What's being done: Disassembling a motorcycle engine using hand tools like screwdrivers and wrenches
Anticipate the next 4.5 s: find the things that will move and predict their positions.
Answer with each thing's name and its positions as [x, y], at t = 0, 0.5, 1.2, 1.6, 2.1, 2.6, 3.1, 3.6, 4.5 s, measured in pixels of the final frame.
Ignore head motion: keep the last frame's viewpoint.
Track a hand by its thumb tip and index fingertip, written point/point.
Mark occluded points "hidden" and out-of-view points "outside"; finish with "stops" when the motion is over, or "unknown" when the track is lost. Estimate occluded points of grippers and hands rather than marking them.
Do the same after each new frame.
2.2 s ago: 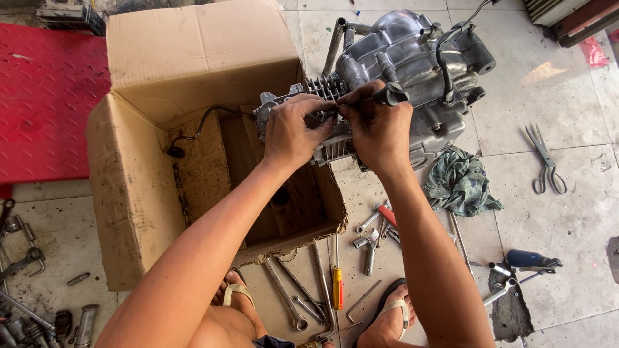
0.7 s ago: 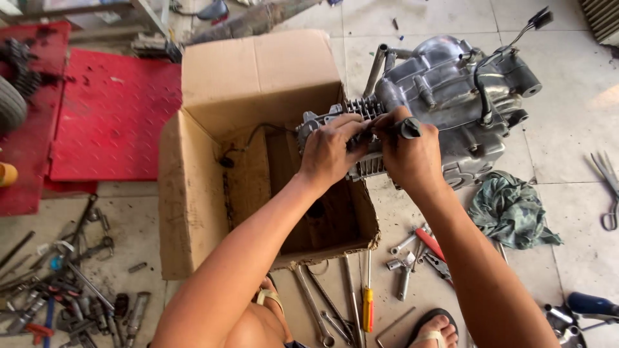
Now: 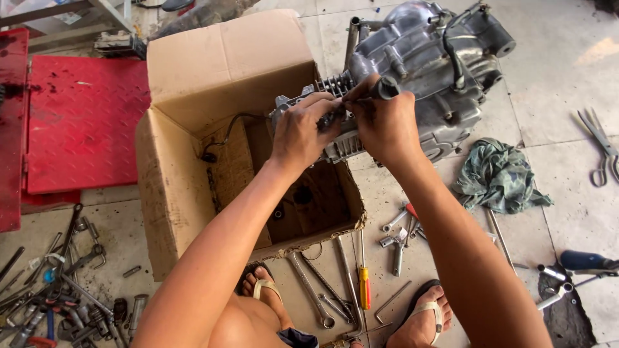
small black-handled screwdriver: [374, 93] [407, 85] [387, 87] [389, 87] [382, 89] [376, 105] [392, 96] [382, 96] [406, 79]
left hand: [340, 119]/[341, 106] [334, 107]/[340, 98] [326, 110]/[336, 105] [336, 113]/[339, 102] [338, 116]/[337, 102] [336, 120]/[340, 97] [336, 117]/[339, 98] [338, 118]/[340, 103] [333, 116]/[338, 100]
right hand: [352, 102]/[352, 101] [367, 87]/[380, 80] [358, 101]/[359, 91] [354, 101]/[361, 95] [349, 104]/[355, 96] [350, 107]/[356, 106] [357, 106]/[363, 99] [348, 103]/[355, 100] [355, 88]/[369, 77]

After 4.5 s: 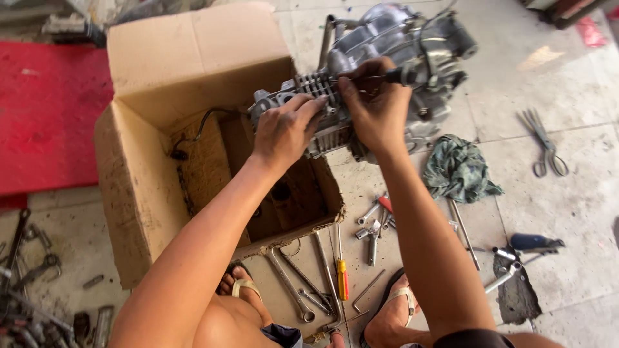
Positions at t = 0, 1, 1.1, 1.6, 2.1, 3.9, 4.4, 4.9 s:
small black-handled screwdriver: [389, 76] [355, 181] stops
left hand: [317, 112]/[322, 96] [285, 132]/[271, 120] [290, 145]/[277, 110] [283, 146]/[268, 112] [280, 145]/[263, 105] [226, 168]/[223, 162] [258, 188]/[260, 181] [222, 230]/[218, 232]
right hand: [341, 84]/[355, 74] [386, 201]/[394, 188] [408, 178]/[417, 164] [520, 135]/[515, 120] [453, 157]/[451, 147] unknown

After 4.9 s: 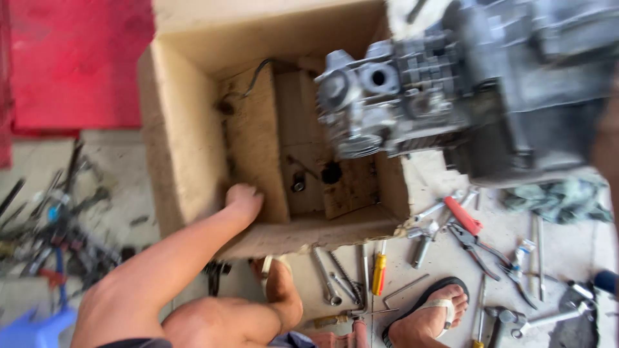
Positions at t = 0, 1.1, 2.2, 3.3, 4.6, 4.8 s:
silver hex-head bolt: hidden [329, 224] outside [454, 245] [456, 228] [455, 232]
small white sealant tube with blue nozzle: [522, 255] [522, 255] [522, 255] [555, 265] [499, 248] [490, 252]
left hand: [257, 197]/[253, 197] [317, 227]/[318, 227] outside [456, 250]/[453, 240] [459, 233]/[454, 224] [458, 237]/[453, 227]
right hand: [611, 113]/[618, 77] outside outside [548, 266]/[552, 261] [493, 246]/[491, 249] [487, 248]/[489, 246]

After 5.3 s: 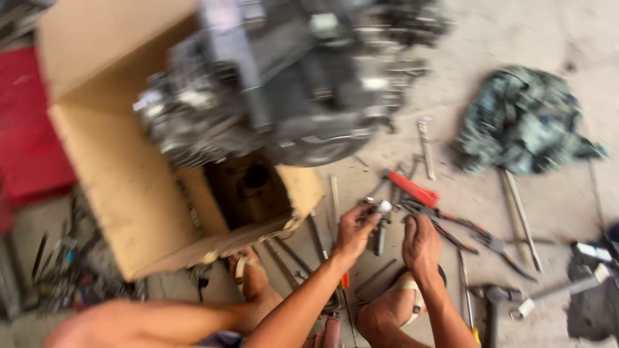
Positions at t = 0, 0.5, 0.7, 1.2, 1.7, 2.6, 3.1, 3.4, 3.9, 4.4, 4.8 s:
silver hex-head bolt: [371, 207] [355, 218] [350, 217] [364, 207] [366, 229] [361, 222] [370, 229] [366, 230] [368, 233] [366, 239] [365, 249]
small white sealant tube with blue nozzle: [417, 224] [402, 228] hidden hidden hidden [391, 234] [379, 249] [378, 248] [378, 251] [377, 256] [375, 263]
left hand: [379, 215]/[375, 207] [363, 224]/[361, 213] [358, 221]/[357, 213] [370, 224]/[372, 202] [369, 243]/[374, 221] [366, 231]/[360, 215] [365, 235]/[363, 223] [364, 239]/[359, 225] [361, 237]/[363, 225] [357, 238]/[364, 233] [356, 244]/[363, 243]
right hand: [407, 218]/[408, 219] [392, 224]/[402, 219] [387, 223]/[389, 225] [424, 193]/[423, 193] [433, 204]/[432, 195] [388, 238]/[391, 233] [376, 264]/[382, 257] [377, 261]/[389, 261] [378, 263]/[390, 266] [378, 268]/[391, 273] [374, 272]/[392, 272]

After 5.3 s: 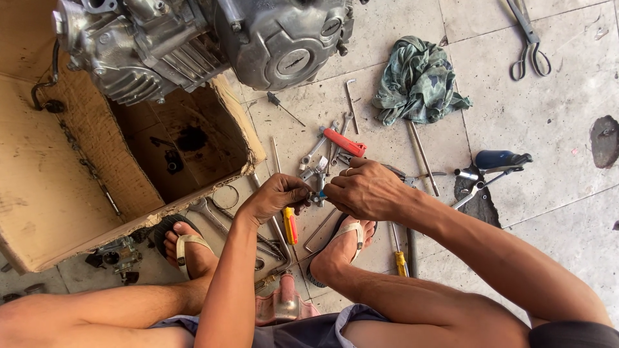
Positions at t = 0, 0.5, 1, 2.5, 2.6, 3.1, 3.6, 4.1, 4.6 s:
silver hex-head bolt: [312, 196] [315, 195] [313, 189] [310, 188] [310, 189] [312, 193] [303, 181] [316, 138] [342, 118]
small white sealant tube with blue nozzle: [324, 194] [325, 191] [325, 186] [322, 190] [322, 190] [350, 169] [373, 151] [389, 144] [389, 144]
left hand: [307, 191]/[310, 193] [308, 193]/[312, 189] [306, 191]/[310, 184] [305, 187]/[310, 184] [304, 188]/[310, 184] [306, 190]/[311, 188] [302, 183]/[305, 175] [317, 145]/[316, 134] [339, 126]/[341, 117]
right hand: [329, 198]/[343, 195] [331, 193]/[344, 192] [333, 190]/[345, 191] [334, 189]/[343, 195] [334, 188]/[343, 192] [338, 186]/[343, 193] [380, 155]/[385, 152] [354, 142]/[360, 129] [346, 122]/[348, 115]

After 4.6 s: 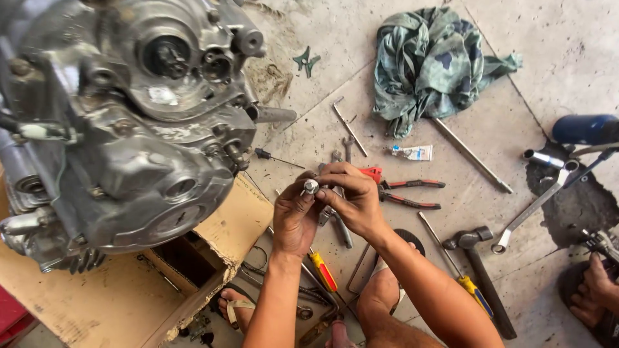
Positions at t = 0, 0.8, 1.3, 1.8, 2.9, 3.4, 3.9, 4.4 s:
silver hex-head bolt: [310, 187] [279, 136] [250, 106] [241, 105] hidden hidden hidden hidden
left hand: [312, 195]/[311, 183] [273, 190]/[269, 178] [234, 246]/[207, 226] [65, 234]/[88, 230] [119, 169]/[110, 159] [118, 167]/[109, 159] [112, 168]/[111, 161] [124, 164]/[127, 153]
right hand: [314, 192]/[314, 182] [289, 146]/[292, 135] [255, 130]/[256, 108] [250, 128]/[247, 114] [243, 125]/[242, 110] [249, 122]/[244, 106] [242, 124]/[242, 109] [256, 122]/[248, 106]

